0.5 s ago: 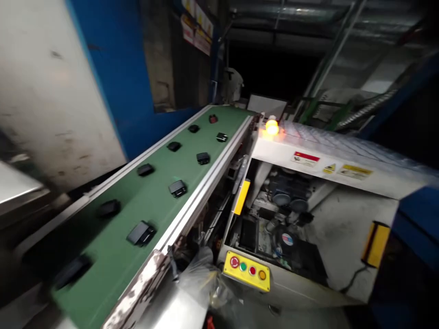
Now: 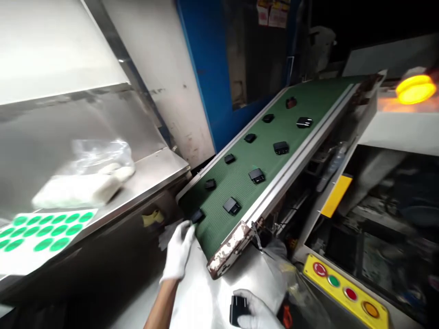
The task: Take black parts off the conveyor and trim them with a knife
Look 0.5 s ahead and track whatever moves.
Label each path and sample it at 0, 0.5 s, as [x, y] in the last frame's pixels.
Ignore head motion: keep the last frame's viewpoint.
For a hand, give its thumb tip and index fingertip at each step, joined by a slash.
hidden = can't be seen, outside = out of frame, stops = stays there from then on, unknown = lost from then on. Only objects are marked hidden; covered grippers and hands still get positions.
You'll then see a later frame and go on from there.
black plastic part: [197, 217] [191, 239]
left hand: [193, 230]/[189, 227] [196, 243]/[191, 237]
right hand: [239, 323]/[233, 296] [249, 328]/[238, 293]

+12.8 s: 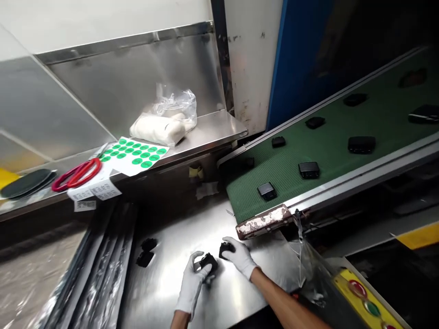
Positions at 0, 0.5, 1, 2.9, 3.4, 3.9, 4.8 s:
black plastic part: [226, 249] [230, 303] [215, 300] [229, 282] [226, 279] stops
black plastic part: [209, 265] [206, 320] [194, 308] outside [168, 313] [169, 310] [177, 313]
trimming knife: [235, 222] [235, 222] [235, 222] [235, 222] [232, 231] [229, 241] [187, 295]
left hand: [211, 264]/[204, 255] outside/[197, 295] [176, 317]/[186, 285] outside outside/[146, 322] [139, 319]/outside [151, 318]/[157, 323]
right hand: [224, 254]/[221, 241] outside/[221, 283] [205, 317]/[207, 280] [227, 287]/[230, 266] unknown

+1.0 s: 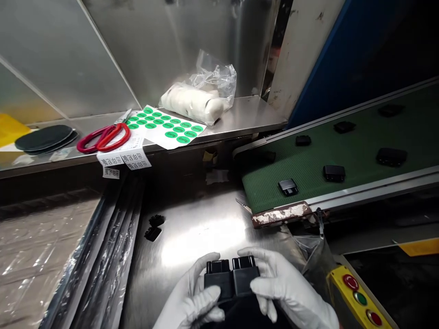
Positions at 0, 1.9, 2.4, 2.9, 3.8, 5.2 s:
black plastic part: [246, 276] [237, 262] [235, 259] stops
black plastic part: [219, 281] [161, 327] [193, 283] [193, 280] [202, 284] hidden
trimming knife: [244, 207] [244, 207] [241, 216] [236, 227] [208, 277] [252, 249]
left hand: [223, 287]/[219, 259] outside/[148, 324] [187, 296]/[185, 288] [179, 285]/[182, 297] [195, 285]/[196, 290] unknown
right hand: [250, 289]/[239, 257] [236, 266]/[237, 249] unknown

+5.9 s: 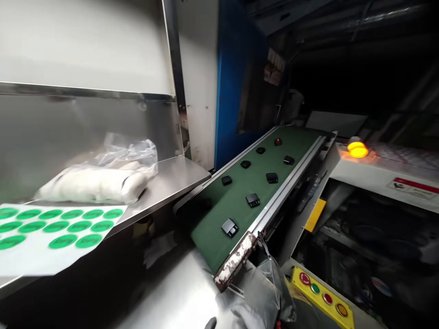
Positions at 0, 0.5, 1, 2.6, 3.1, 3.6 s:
black plastic part: hidden [203, 199] [191, 309] hidden hidden hidden
black plastic part: [230, 228] [227, 226] [216, 237] hidden outside outside
right hand: [240, 328]/[230, 313] [228, 234]/[232, 222] [219, 240]/[212, 232] unknown

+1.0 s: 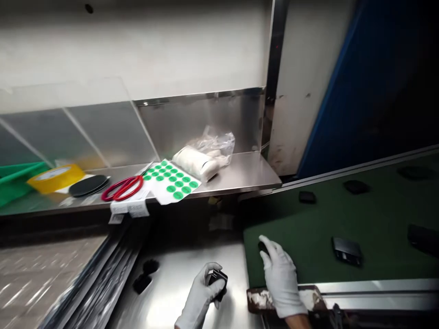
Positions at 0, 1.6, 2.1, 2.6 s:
black plastic part: [218, 283] hidden hidden outside
black plastic part: [263, 247] outside outside outside
right hand: [266, 251]/[261, 238] outside outside outside

